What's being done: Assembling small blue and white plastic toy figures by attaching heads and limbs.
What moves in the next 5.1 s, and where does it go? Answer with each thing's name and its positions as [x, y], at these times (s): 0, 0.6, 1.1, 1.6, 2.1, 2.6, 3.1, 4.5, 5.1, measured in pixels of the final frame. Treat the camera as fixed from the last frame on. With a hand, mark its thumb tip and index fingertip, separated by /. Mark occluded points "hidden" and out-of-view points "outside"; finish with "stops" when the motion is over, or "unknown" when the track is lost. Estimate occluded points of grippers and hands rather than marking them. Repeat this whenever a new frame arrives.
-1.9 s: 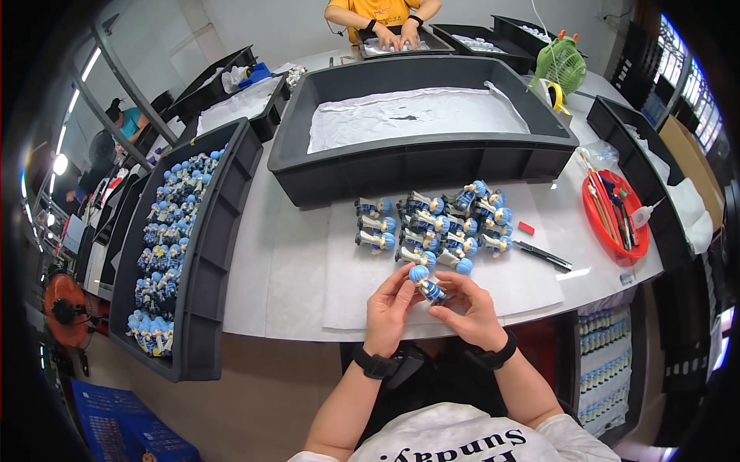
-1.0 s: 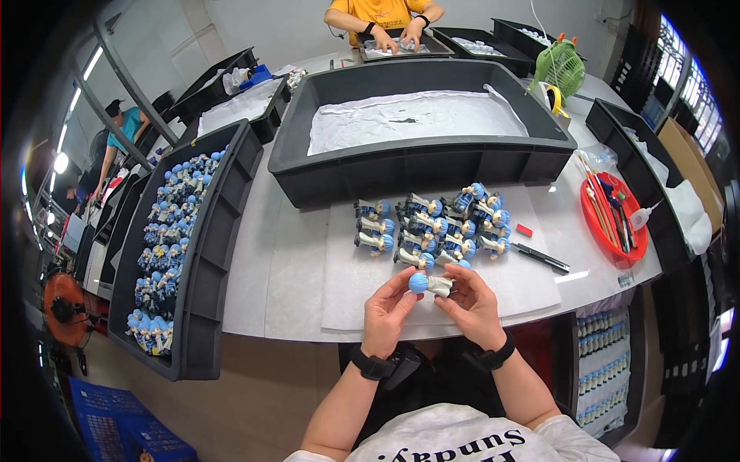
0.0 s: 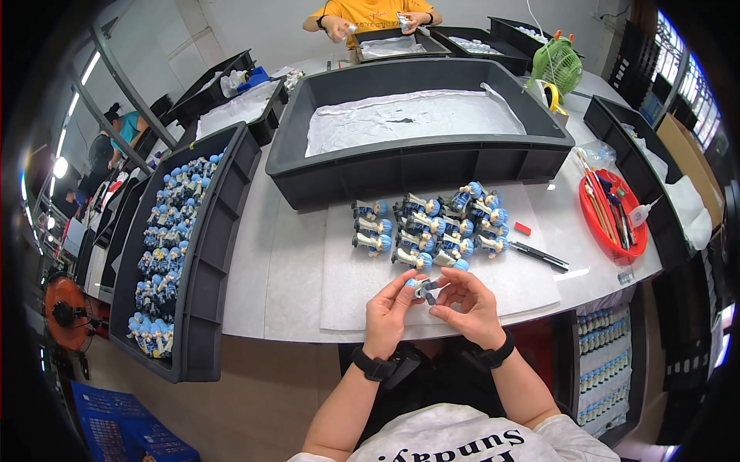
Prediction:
blue-haired toy figure: [423, 290] [422, 293] [550, 275] [623, 314] [606, 319] hidden hidden hidden hidden
blue-haired toy figure: [413, 259] [413, 259] [413, 259] [413, 259] [413, 259] [413, 259] [419, 257] [422, 285] [422, 287]
left hand: [410, 287]/[416, 272] [419, 299]/[412, 272] [396, 295]/[398, 281] [390, 295]/[390, 285] [395, 303]/[394, 290] [422, 303]/[421, 290] [433, 261]/[438, 242] [407, 287]/[410, 269] [414, 293]/[408, 271]
right hand: [434, 311]/[442, 270] [433, 304]/[433, 287] [554, 285]/[560, 272] [622, 318]/[625, 316] [605, 320]/[609, 317] [631, 315]/[638, 312] [592, 285]/[594, 274] [433, 305]/[433, 276] [432, 309]/[437, 275]

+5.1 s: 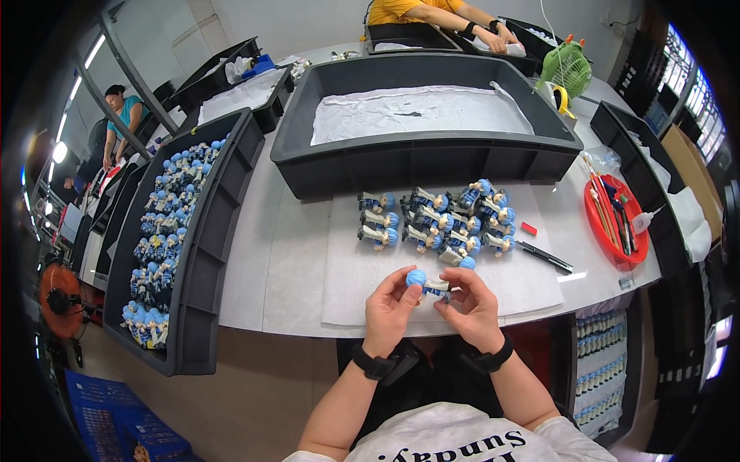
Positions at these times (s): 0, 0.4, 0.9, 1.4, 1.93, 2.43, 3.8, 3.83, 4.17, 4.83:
blue-haired toy figure: [428, 283] [430, 281] [430, 285] [427, 284] [418, 280] [423, 285] [617, 322] [615, 322] [608, 325] hidden
left hand: [419, 289]/[414, 267] [418, 293]/[415, 265] [426, 299]/[418, 271] [420, 295]/[413, 269] [405, 283]/[408, 265] [407, 292]/[403, 268] [406, 302]/[404, 289] [406, 303]/[404, 289] [406, 308]/[406, 293] [435, 309]/[439, 295]
right hand: [437, 306]/[444, 271] [442, 298]/[449, 265] [443, 297]/[449, 266] [440, 301]/[449, 266] [439, 302]/[446, 268] [448, 292]/[443, 272] [615, 327]/[619, 324] [614, 327]/[618, 324] [607, 324]/[611, 322] [626, 309]/[632, 306]

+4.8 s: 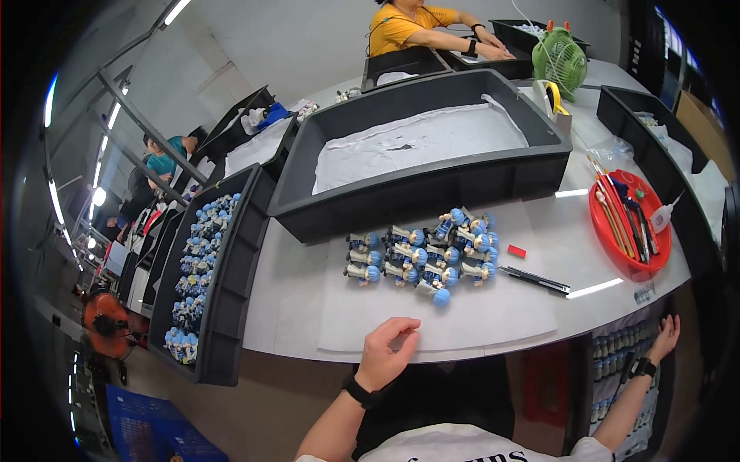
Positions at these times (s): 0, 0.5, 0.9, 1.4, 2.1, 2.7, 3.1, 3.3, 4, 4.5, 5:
blue-haired toy figure: [450, 223] [453, 218] [453, 217] [407, 303] [407, 311] stops
left hand: [414, 337]/[416, 324] [450, 216]/[452, 206] [451, 222]/[453, 201] [409, 307]/[403, 283] [390, 312]/[393, 291] [390, 315]/[390, 292] [397, 320]/[391, 299] [395, 320]/[389, 298] [387, 311]/[392, 296] [393, 319]/[389, 296] [396, 324]/[390, 298]
right hand: [655, 318]/[662, 313] [538, 318]/[540, 306] [492, 329]/[493, 315] [416, 328]/[419, 303] [420, 325]/[416, 307] [412, 333]/[418, 305] [415, 329]/[424, 298] [414, 329]/[425, 297] [410, 338]/[424, 300] stops

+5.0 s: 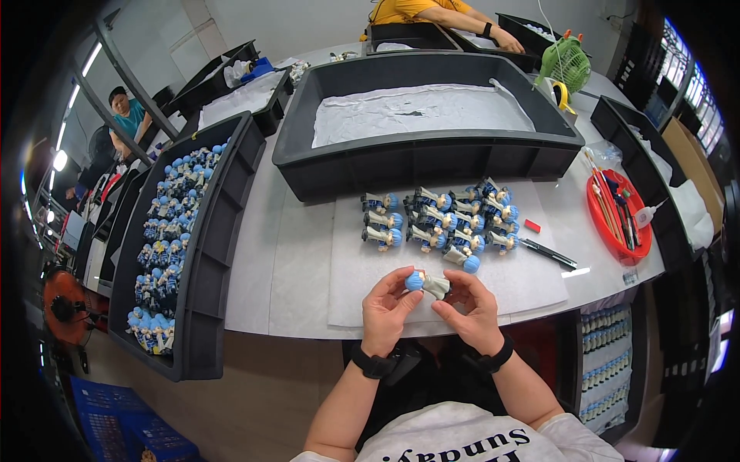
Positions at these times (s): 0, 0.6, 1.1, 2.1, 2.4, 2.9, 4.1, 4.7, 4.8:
blue-haired toy figure: [427, 283] [433, 288] [430, 288] [621, 320] [618, 316] [618, 318] hidden hidden hidden
left hand: [420, 295]/[413, 267] [426, 302]/[423, 276] [415, 303]/[407, 270] [413, 302]/[412, 291] [407, 301]/[405, 290] [414, 298]/[412, 288] [420, 299]/[419, 292] stops
right hand: [435, 306]/[446, 273] [441, 301]/[443, 278] [448, 298]/[447, 281] [620, 323]/[624, 323] [617, 319]/[619, 318] [617, 316]/[622, 315] [586, 337]/[588, 322] [597, 323]/[601, 318] [603, 319]/[607, 315]

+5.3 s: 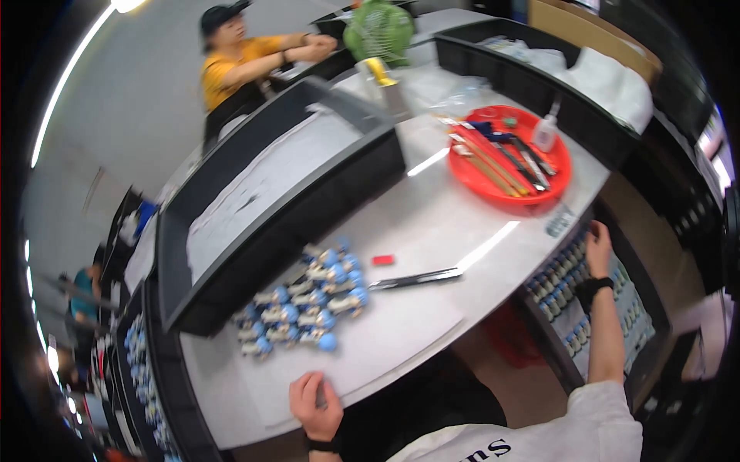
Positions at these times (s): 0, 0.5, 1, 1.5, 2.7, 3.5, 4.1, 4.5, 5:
blue-haired toy figure: [339, 264] [339, 264] [335, 265] [316, 358] [316, 372] [317, 371] [315, 369] [307, 371] [309, 372]
left hand: [325, 386]/[320, 377] [335, 382]/[330, 374] [339, 383]/[333, 374] [327, 382]/[312, 360] [302, 381]/[298, 364] [315, 385]/[296, 369] [315, 384]/[298, 366] [303, 381]/[294, 360] [307, 382]/[295, 365]
right hand: [590, 235]/[594, 223] [451, 256]/[437, 234] [337, 275]/[322, 264] [324, 364]/[321, 340] [330, 383]/[323, 365] [330, 379]/[320, 350] [329, 381]/[321, 351] [330, 392]/[314, 356] [327, 386]/[315, 356]

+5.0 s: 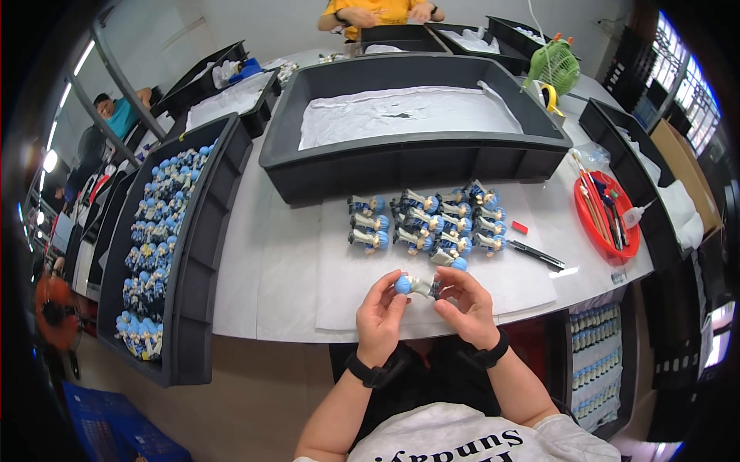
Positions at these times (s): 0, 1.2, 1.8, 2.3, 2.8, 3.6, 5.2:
blue-haired toy figure: [417, 285] [623, 314] [610, 314] hidden hidden hidden hidden
left hand: [404, 296]/[401, 273] [404, 298]/[403, 286] [388, 302]/[390, 291] [396, 299]/[397, 289] [407, 299]/[408, 291] [421, 302]/[419, 293] [426, 307]/[425, 297]
right hand: [434, 305]/[438, 272] [622, 318]/[627, 318] [610, 315]/[613, 316] [607, 297]/[611, 290] unknown

